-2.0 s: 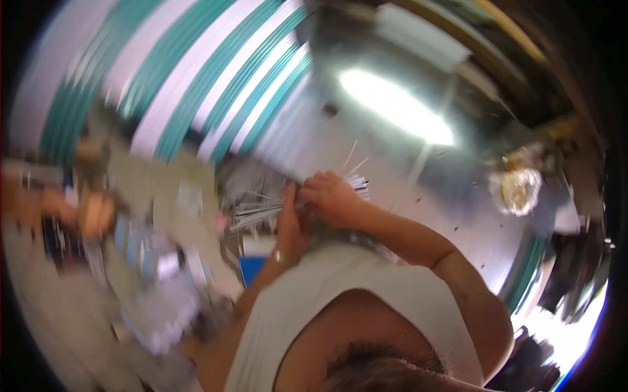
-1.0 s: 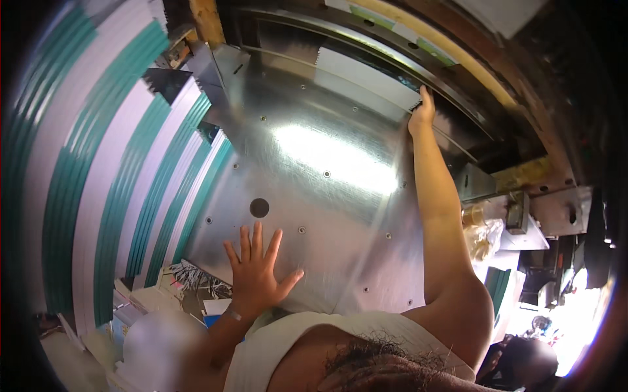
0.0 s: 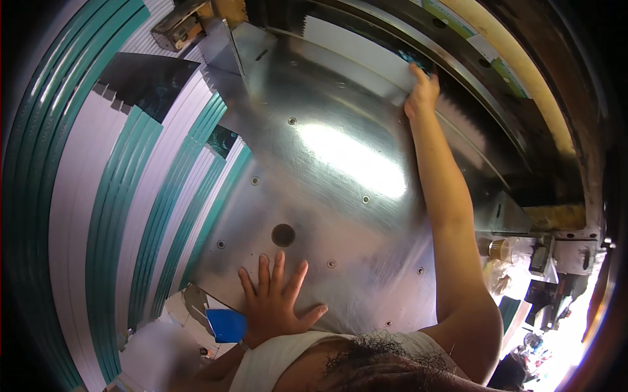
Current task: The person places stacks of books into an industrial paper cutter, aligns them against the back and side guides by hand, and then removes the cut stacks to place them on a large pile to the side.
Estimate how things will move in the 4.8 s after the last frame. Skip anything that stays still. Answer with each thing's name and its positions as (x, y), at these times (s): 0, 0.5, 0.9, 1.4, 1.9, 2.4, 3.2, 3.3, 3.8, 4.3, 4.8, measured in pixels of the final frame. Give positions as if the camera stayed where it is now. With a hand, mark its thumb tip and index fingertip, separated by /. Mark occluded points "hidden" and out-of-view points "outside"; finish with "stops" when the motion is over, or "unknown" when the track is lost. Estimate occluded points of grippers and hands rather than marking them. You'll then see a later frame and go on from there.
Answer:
stack of teal biology books: (360, 47) (353, 46) (350, 42) (358, 47) (360, 50) (354, 45) (354, 44) (349, 42) (345, 40) (352, 42) (353, 44)
left hand: (324, 307)/(302, 264) (326, 306)/(304, 263) (343, 285)/(310, 222) (328, 9)/(298, 31) (313, 12)/(277, 22) (320, 12)/(277, 16) (318, 10)/(285, 6) (312, 11)/(272, 18) (363, 22)/(321, 37) (363, 13)/(318, 22) outside/(264, 6)
right hand: (411, 65)/(425, 58) (412, 61)/(431, 55) (407, 55)/(425, 51) (401, 49)/(419, 42) (396, 50)/(408, 49) (377, 56)/(402, 53) (402, 49)/(413, 45) (399, 48)/(409, 44) (398, 47)/(416, 47) (403, 46)/(416, 43) (399, 49)/(405, 45)

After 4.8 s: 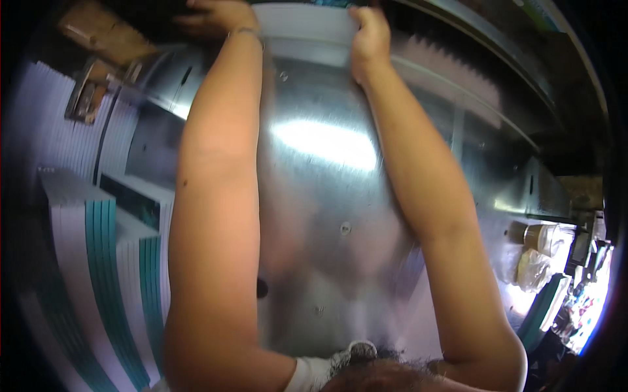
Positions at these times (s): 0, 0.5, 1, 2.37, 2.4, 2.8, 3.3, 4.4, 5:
stack of teal biology books: (291, 20) (317, 24) (305, 22) (325, 45) (330, 52) (360, 205) (371, 315) (345, 331) (345, 286)
left hand: (192, 1)/(179, 21) (225, 11)/(235, 10) (208, 5)/(209, 1) (220, 41)/(218, 45) (233, 50)/(230, 54) (231, 290)/(209, 255) (335, 364)/(315, 320) (357, 332)/(297, 297) (220, 338)/(224, 307)
right hand: (352, 5)/outside (348, 27)/(382, 12) (342, 21)/(384, 2) (383, 83)/(413, 58) (395, 106)/(426, 78) (481, 209)/(472, 175) (481, 293)/(484, 226) (492, 351)/(542, 350) (418, 269)/(418, 236)

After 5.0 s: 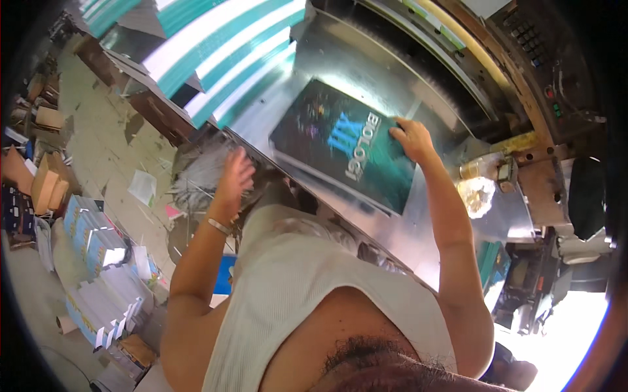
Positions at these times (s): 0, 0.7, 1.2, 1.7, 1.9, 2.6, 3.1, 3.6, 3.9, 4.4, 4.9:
stack of teal biology books: (345, 144) (342, 175) (341, 171) (350, 179) (359, 151) (352, 156) (381, 149) hidden hidden hidden hidden
left hand: (237, 151)/(235, 152) (281, 169)/(290, 166) (284, 179)/(280, 172) (295, 197)/(276, 154) (292, 177)/(286, 131) (290, 169)/(287, 159) (300, 180)/(286, 133) unknown
right hand: (393, 133)/(393, 127) (371, 136)/(377, 112) (433, 185)/(411, 168) (412, 189)/(406, 166) (420, 192)/(425, 164) (383, 203)/(392, 189) (409, 199)/(428, 178) unknown

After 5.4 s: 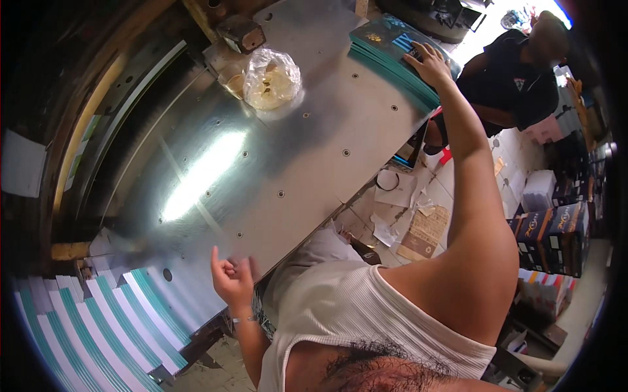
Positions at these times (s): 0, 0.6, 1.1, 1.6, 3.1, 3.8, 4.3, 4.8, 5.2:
stack of teal biology books: (400, 54) (403, 69) (391, 85) (292, 225) (225, 285) (198, 261) (201, 257) (215, 243) (165, 214)
left hand: (241, 261)/(216, 248) (250, 258)/(229, 244) (250, 257)/(228, 245) (278, 284)/(234, 274) (223, 292)/(199, 287) (209, 274)/(185, 269) (210, 277)/(189, 270) (217, 281)/(209, 274) (180, 262)/(167, 251)
right hand: (404, 58)/(414, 41) (420, 51)/(434, 43) (409, 69)/(424, 53) (307, 193)/(290, 145) (299, 216)/(264, 193) (260, 206)/(242, 169) (266, 210)/(262, 187) (289, 200)/(287, 190) (251, 177)/(244, 164)

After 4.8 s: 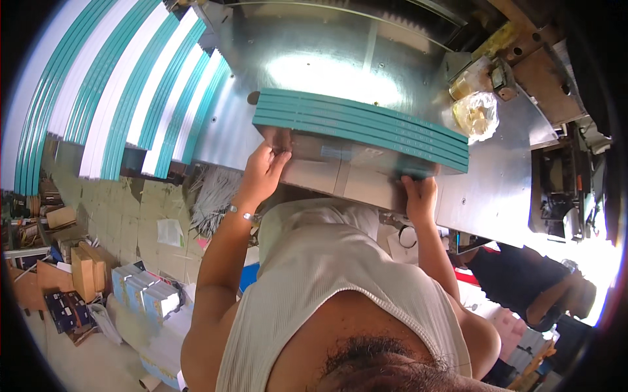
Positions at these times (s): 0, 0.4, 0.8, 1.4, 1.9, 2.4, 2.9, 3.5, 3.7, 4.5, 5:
stack of teal biology books: (358, 137) (363, 87) (346, 30) (340, 6) (347, 4) (340, 1) stops
left hand: (288, 154)/(288, 142) (289, 106)/(284, 86) (301, 23)/(299, 31) outside outside/(330, 2) outside/(329, 2) outside/(330, 3) (224, 170)/(210, 164) (222, 164)/(209, 163) (220, 162)/(200, 167) (220, 163)/(200, 167)
right hand: (405, 178)/(411, 171) (408, 136)/(413, 124) (395, 43)/(394, 51) (390, 6)/(384, 6) (397, 7)/(392, 6) (385, 35)/(400, 25) (363, 110)/(384, 73) (384, 224)/(399, 175) (387, 222)/(397, 175) (387, 220)/(397, 180) (387, 220)/(397, 180)

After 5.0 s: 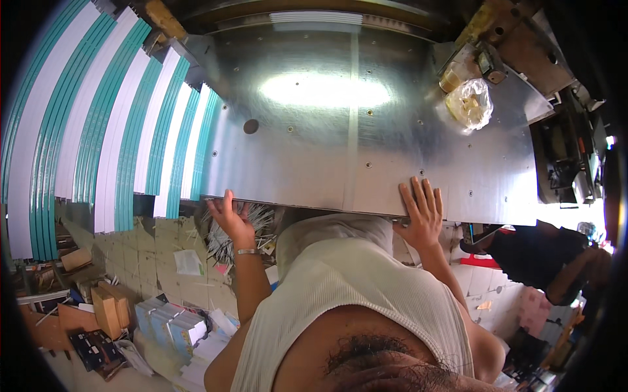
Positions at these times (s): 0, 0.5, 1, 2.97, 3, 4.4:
bunch of white paper trimmings: hidden (308, 35) (308, 35) (308, 35) (308, 35) (243, 226)
left hand: (229, 194)/(210, 199) (231, 195)/(211, 199) (233, 198)/(214, 205) (233, 196)/(213, 202) (233, 197)/(213, 203) (223, 245)/(229, 239)
right hand: (399, 225)/(403, 186) (401, 226)/(404, 186) (315, 118)/(311, 76) (396, 219)/(403, 178) (395, 217)/(402, 175) (285, 225)/(251, 197)

